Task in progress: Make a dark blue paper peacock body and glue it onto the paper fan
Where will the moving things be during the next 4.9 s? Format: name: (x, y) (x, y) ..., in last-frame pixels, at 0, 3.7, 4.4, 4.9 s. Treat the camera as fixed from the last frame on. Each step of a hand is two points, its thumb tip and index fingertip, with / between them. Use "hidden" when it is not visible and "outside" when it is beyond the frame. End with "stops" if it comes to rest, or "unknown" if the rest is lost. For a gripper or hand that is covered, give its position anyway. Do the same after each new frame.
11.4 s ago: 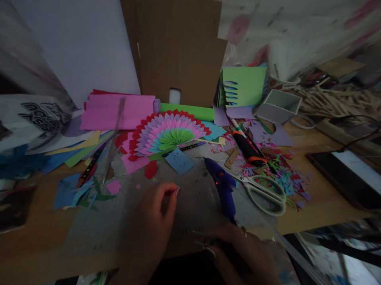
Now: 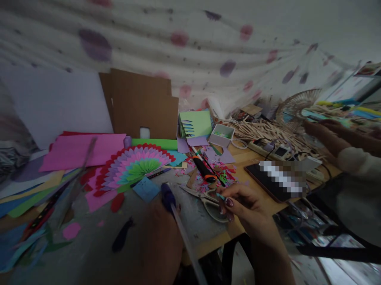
dark blue paper peacock body: (122, 236) outside stops
light blue tweezers: (221, 199) (72, 264) (80, 261) (82, 262)
blue hot glue gun: (169, 199) (155, 202) stops
left hand: (173, 206)/(166, 201) (42, 271)/outside (46, 270)/outside (44, 274)/outside
right hand: (226, 201)/(221, 202) (86, 257)/(61, 267) (96, 252)/(75, 261) (98, 250)/(80, 261)

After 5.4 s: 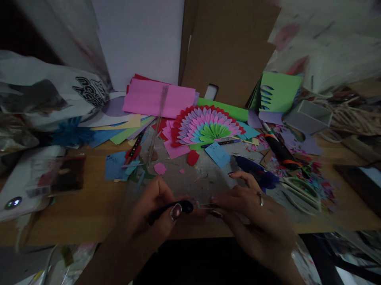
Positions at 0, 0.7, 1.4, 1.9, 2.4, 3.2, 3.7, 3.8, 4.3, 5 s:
dark blue paper peacock body: (171, 209) (171, 210) (172, 210) (173, 210) (174, 211) (182, 214) (185, 217) (185, 218) (189, 217) (189, 216)
light blue tweezers: (210, 207) (210, 208) (210, 209) (213, 211) (216, 210) (224, 209) (227, 210) (227, 209) (227, 212) (229, 208)
left hand: (180, 202)/(169, 213) (179, 201)/(172, 215) (181, 201)/(166, 217) (181, 202)/(169, 218) (183, 201)/(172, 216) (182, 207)/(190, 216) (181, 219)/(192, 226) (184, 220)/(194, 228) (188, 209)/(194, 224) (195, 212)/(209, 213)
right hand: (221, 201)/(212, 206) (221, 204)/(213, 210) (220, 205)/(213, 209) (222, 207)/(215, 211) (225, 206)/(220, 209) (228, 208)/(226, 210) (226, 209)/(225, 212) (225, 208)/(226, 211) (229, 211)/(231, 215) (236, 207)/(230, 212)

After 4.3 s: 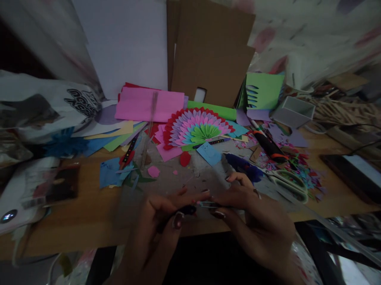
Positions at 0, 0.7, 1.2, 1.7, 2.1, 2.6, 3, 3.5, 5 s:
left hand: (176, 206)/(181, 219) (183, 208)/(194, 206) (186, 206)/(194, 216) (187, 204)/(191, 217) (188, 202)/(190, 213) (187, 204)/(190, 216) (186, 203)/(191, 213) (187, 203)/(190, 211) (190, 200)/(188, 219)
right hand: (215, 205)/(214, 207) (221, 200)/(214, 204) (222, 200)/(214, 205) (222, 200)/(213, 206) (221, 201)/(212, 207) (221, 198)/(211, 208) (218, 199)/(212, 205) (218, 202)/(216, 205) (218, 207)/(213, 211)

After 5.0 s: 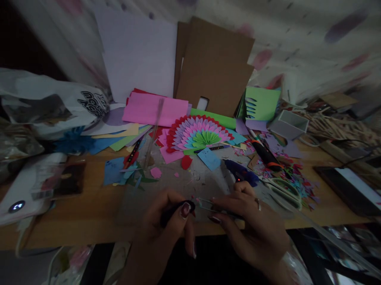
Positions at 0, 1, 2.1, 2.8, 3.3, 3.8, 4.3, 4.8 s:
dark blue paper peacock body: (175, 209) (180, 212) (181, 216) (181, 211) (161, 206) (168, 207) (189, 210) (187, 215)
light blue tweezers: (213, 207) (217, 209) (217, 211) (222, 212) (234, 203) (234, 210) (240, 205) (243, 211)
left hand: (193, 197)/(190, 216) (196, 200)/(193, 221) (196, 203)/(197, 220) (207, 206)/(203, 209) (188, 197)/(183, 205) (191, 196)/(187, 210) (207, 199)/(203, 211) (205, 203)/(204, 221)
right hand: (217, 206)/(213, 208) (219, 208)/(217, 210) (218, 209)/(213, 216) (222, 208)/(218, 211) (231, 203)/(226, 206) (209, 213)/(214, 214) (213, 202)/(210, 202) (216, 205)/(211, 211)

